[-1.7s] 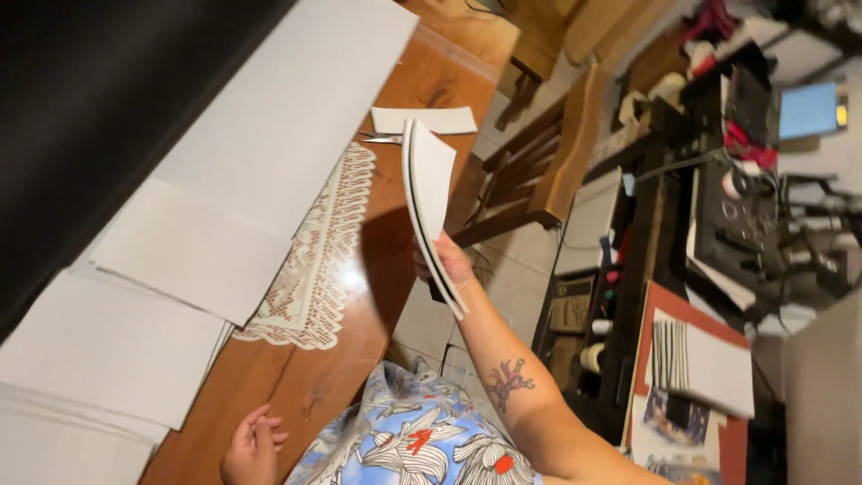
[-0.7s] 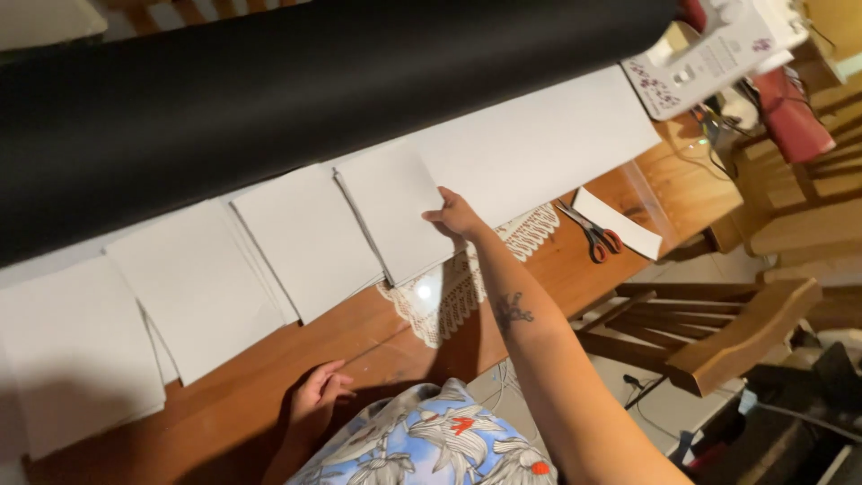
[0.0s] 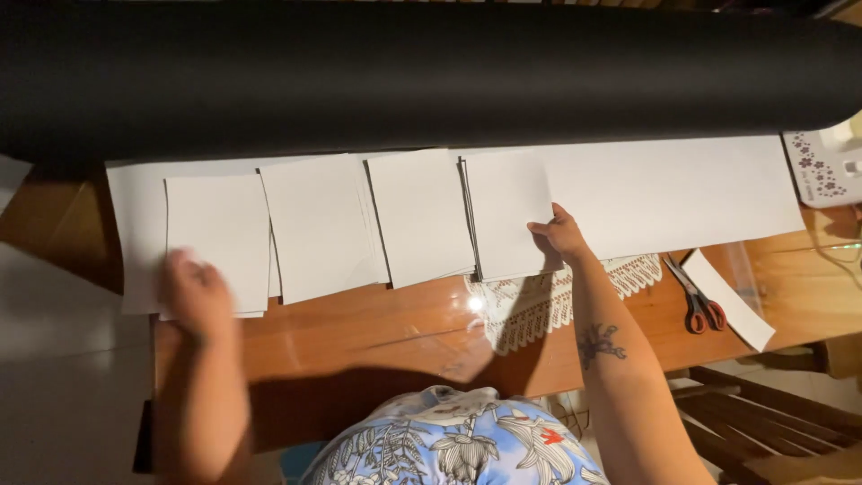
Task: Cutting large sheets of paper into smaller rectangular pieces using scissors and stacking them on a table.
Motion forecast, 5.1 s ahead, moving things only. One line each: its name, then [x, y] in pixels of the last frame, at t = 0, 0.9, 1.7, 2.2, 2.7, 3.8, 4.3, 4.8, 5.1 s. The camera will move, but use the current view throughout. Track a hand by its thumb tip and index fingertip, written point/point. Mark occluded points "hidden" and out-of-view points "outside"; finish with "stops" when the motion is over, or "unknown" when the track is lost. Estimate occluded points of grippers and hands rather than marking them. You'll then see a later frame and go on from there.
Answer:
stack of white cut sheets: [512, 216] [506, 212] [508, 214] [523, 198] [510, 205] [516, 203] stops
stack of white cut sheets: [218, 240] [168, 233] [312, 220] [314, 214] [315, 212] [314, 216] [317, 222] [389, 203] [406, 212]
left hand: [200, 264]/[187, 251] [150, 252]/[124, 247] [307, 231]/[285, 219] [306, 222]/[287, 229] [308, 222]/[293, 224] [305, 226]/[294, 214] [292, 227]/[265, 229] [384, 221]/[364, 212] [415, 208]/[370, 211]
right hand: [521, 228]/[530, 208] [529, 224]/[534, 208] [524, 229]/[531, 211] [539, 213]/[543, 192] [533, 219]/[545, 198] [419, 233]/[435, 223] [363, 238]/[373, 237] [421, 227]/[448, 197] [431, 223]/[460, 211]

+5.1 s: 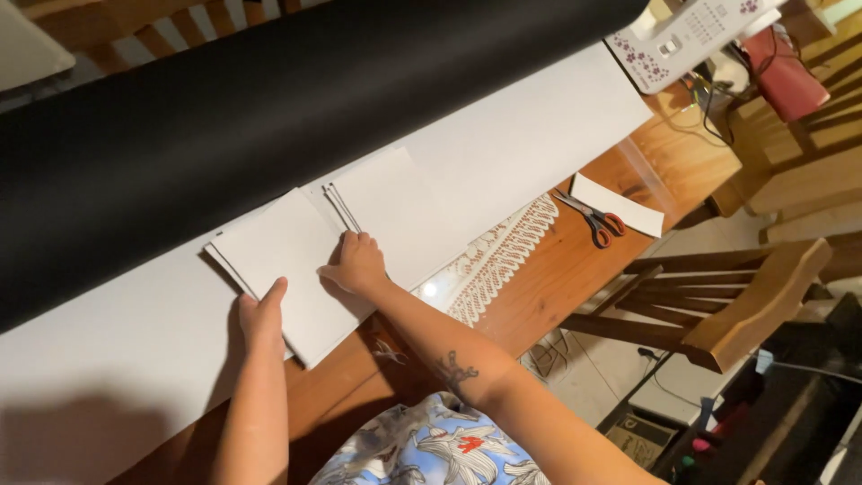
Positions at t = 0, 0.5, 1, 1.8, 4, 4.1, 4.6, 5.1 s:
stack of white cut sheets: [288, 273] [382, 221] [400, 233] [420, 333] outside outside outside outside
left hand: [292, 268]/[251, 288] [373, 234]/[337, 240] [398, 241]/[355, 220] [406, 354]/[402, 299] outside outside outside outside
right hand: [319, 272]/[345, 244] [401, 200]/[429, 177] [434, 253]/[441, 219] [463, 352]/[478, 296] outside outside outside outside

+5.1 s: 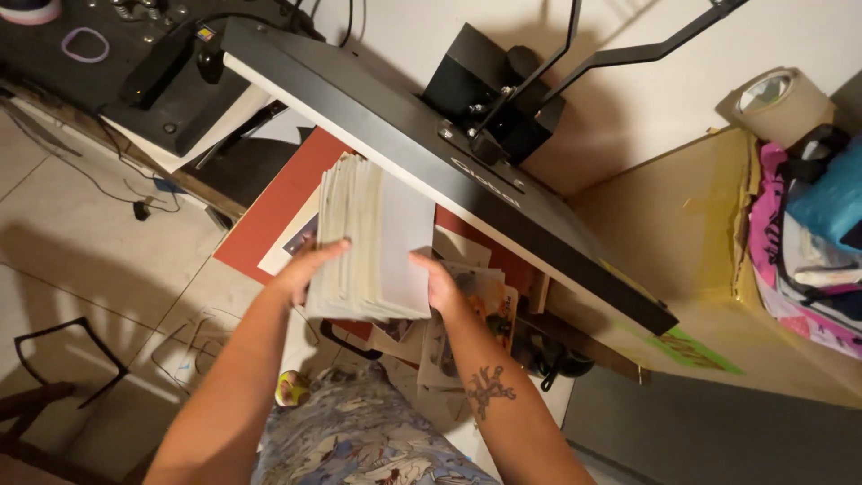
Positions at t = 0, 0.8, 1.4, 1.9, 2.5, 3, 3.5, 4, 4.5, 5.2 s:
stack of white cut sheets: [373, 240] outside outside outside outside outside outside outside outside outside
right hand: [405, 250]/[400, 255] outside unknown

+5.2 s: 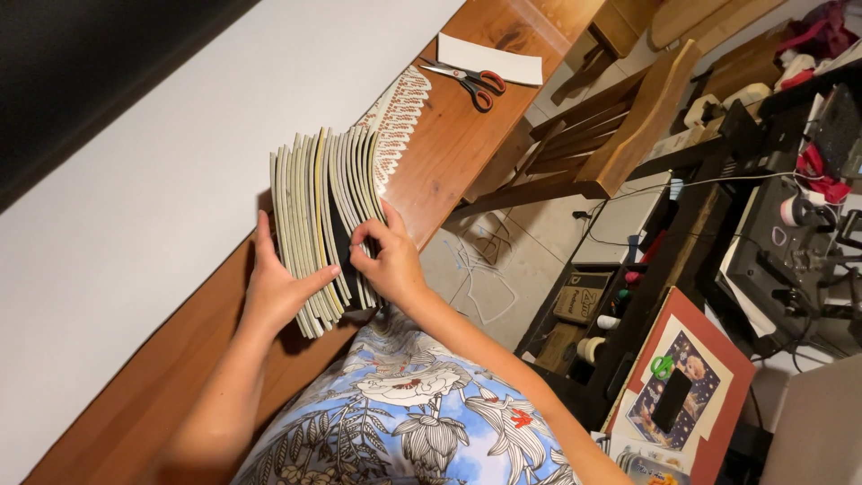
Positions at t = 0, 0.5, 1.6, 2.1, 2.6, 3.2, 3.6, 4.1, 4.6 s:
left hand: [339, 263]/[256, 210] [333, 264]/[255, 214] [319, 268]/[263, 221] [321, 269]/[265, 221] [318, 268]/[261, 225] [305, 265]/[261, 225] [311, 282]/[269, 225] [297, 272]/[291, 233] [291, 263]/[279, 224]
right hand: [352, 249]/[356, 241] [344, 254]/[354, 240] [316, 281]/[336, 250] [335, 267]/[335, 256] [316, 286]/[335, 256] [330, 281]/[339, 257] [332, 281]/[340, 258] [314, 291]/[322, 248] [312, 289]/[321, 253]

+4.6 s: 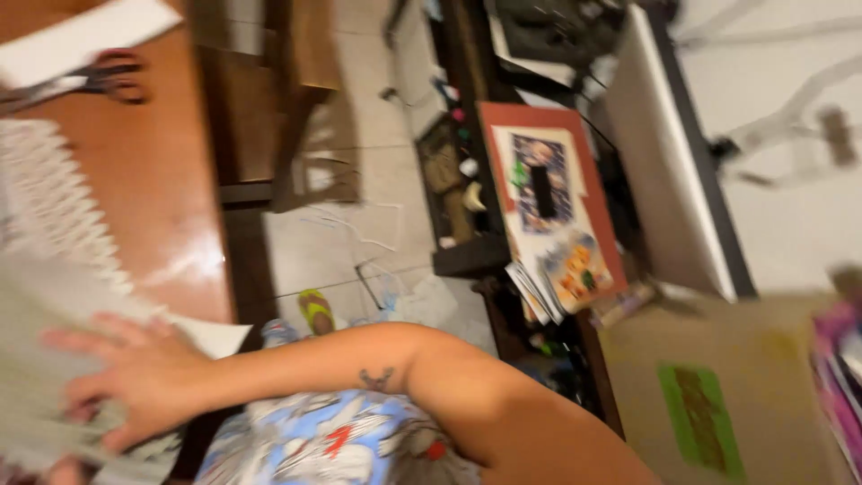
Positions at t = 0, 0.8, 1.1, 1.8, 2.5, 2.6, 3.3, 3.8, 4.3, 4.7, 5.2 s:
stack of white cut sheets: [67, 364] [42, 409] [39, 410] [25, 415] [19, 411] [20, 411] [20, 411] [22, 410] [17, 413] [22, 409] [22, 408]
left hand: [83, 444]/[16, 431] outside [99, 430]/[39, 443] [96, 438]/[28, 430] [133, 429]/[51, 428] [131, 430]/[50, 425] [128, 426]/[41, 418] [119, 436]/[52, 417] [135, 415]/[90, 439] [137, 416]/[94, 435] [134, 413]/[92, 425]
right hand: [116, 455]/[85, 419] [112, 451]/[92, 421] [107, 448]/[93, 418] [104, 435]/[71, 424] [104, 424]/[62, 414] [104, 426]/[62, 414] [103, 402]/[64, 407] [104, 399]/[65, 406] [102, 391]/[72, 405] [106, 394]/[76, 395] [109, 381]/[74, 394]

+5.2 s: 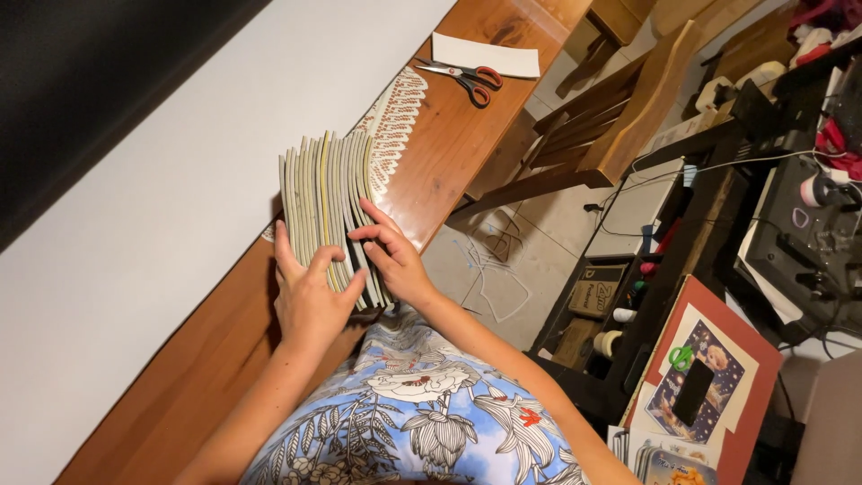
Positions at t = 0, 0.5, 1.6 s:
right hand: [367, 244]/[350, 235] [370, 245]/[358, 229] [372, 241]/[369, 209]

